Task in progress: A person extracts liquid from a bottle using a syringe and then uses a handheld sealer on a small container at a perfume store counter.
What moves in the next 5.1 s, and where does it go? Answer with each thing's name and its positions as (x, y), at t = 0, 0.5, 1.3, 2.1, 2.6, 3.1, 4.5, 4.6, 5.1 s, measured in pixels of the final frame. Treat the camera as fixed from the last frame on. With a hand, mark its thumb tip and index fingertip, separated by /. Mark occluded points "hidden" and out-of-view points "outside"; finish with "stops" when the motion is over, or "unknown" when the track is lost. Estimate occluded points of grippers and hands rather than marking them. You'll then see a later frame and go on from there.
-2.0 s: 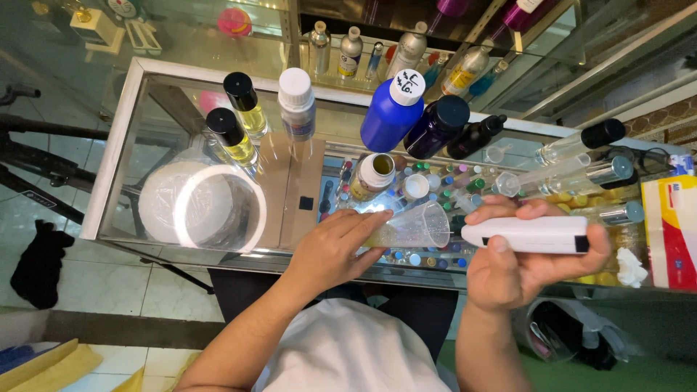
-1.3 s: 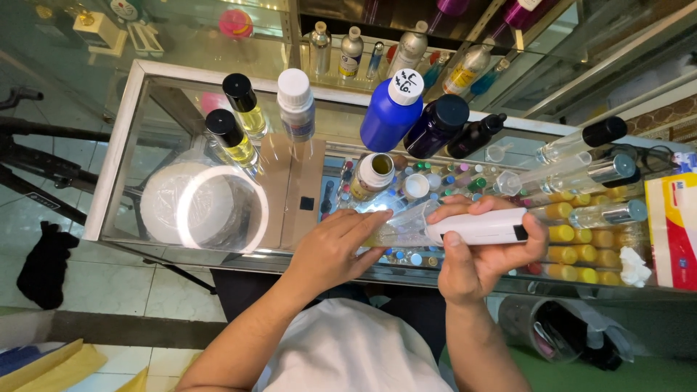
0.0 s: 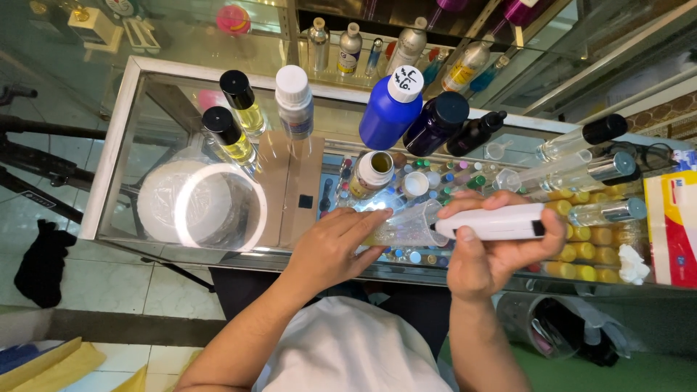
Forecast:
white handheld electric mixer: (489, 223) (501, 221) (508, 227) (487, 222) (486, 225) (507, 228) (492, 225) (485, 224) (494, 229)
right hand: (467, 225)/(554, 215) (479, 225)/(551, 213) (486, 228)/(570, 225) (466, 228)/(534, 216) (466, 230)/(535, 219) (484, 231)/(564, 226) (472, 232)/(542, 222) (465, 231)/(533, 217) (472, 233)/(542, 225)

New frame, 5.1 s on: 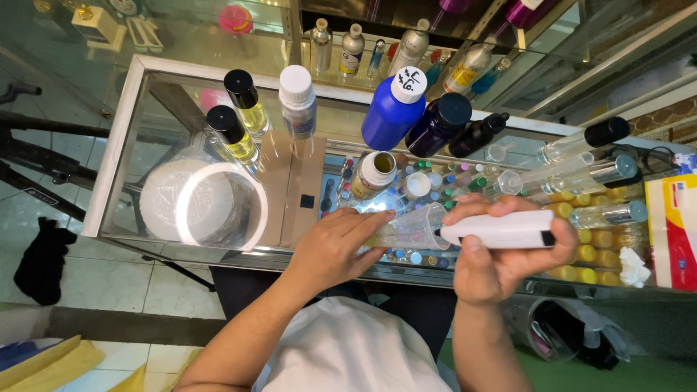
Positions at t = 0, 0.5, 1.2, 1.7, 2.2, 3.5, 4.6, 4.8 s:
white handheld electric mixer: (497, 230) (486, 228) (501, 231) (482, 229) (495, 230) (525, 225) (573, 205) (572, 205)
right hand: (474, 234)/(545, 226) (464, 235)/(533, 222) (479, 234)/(555, 225) (460, 231)/(545, 222) (473, 234)/(546, 224) (505, 225)/(597, 229) (567, 212)/(650, 193) (560, 209)/(649, 196)

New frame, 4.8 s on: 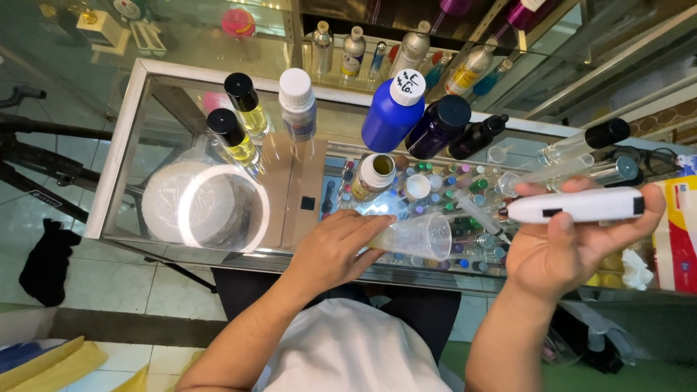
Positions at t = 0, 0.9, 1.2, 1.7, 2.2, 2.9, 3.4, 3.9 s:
white handheld electric mixer: (573, 206) (565, 230) (641, 282) (523, 195) (505, 200) (515, 200) stops
clear plastic measuring cup: (414, 235) (412, 233) (411, 232) (401, 232) (395, 229) (374, 226) (296, 177) (297, 175)
left hand: (385, 248)/(391, 220) (387, 249)/(389, 219) (383, 247)/(387, 217) (379, 247)/(378, 219) (381, 247)/(377, 218) (372, 239)/(365, 208) (315, 197)/(284, 165) (381, 254)/(338, 233)
right hand: (561, 210)/(651, 196) (553, 237)/(650, 225) (674, 310)/outside (514, 222)/(542, 179) (508, 217)/(506, 184) (434, 196)/(441, 169) (436, 191)/(433, 163) (452, 187)/(447, 166)

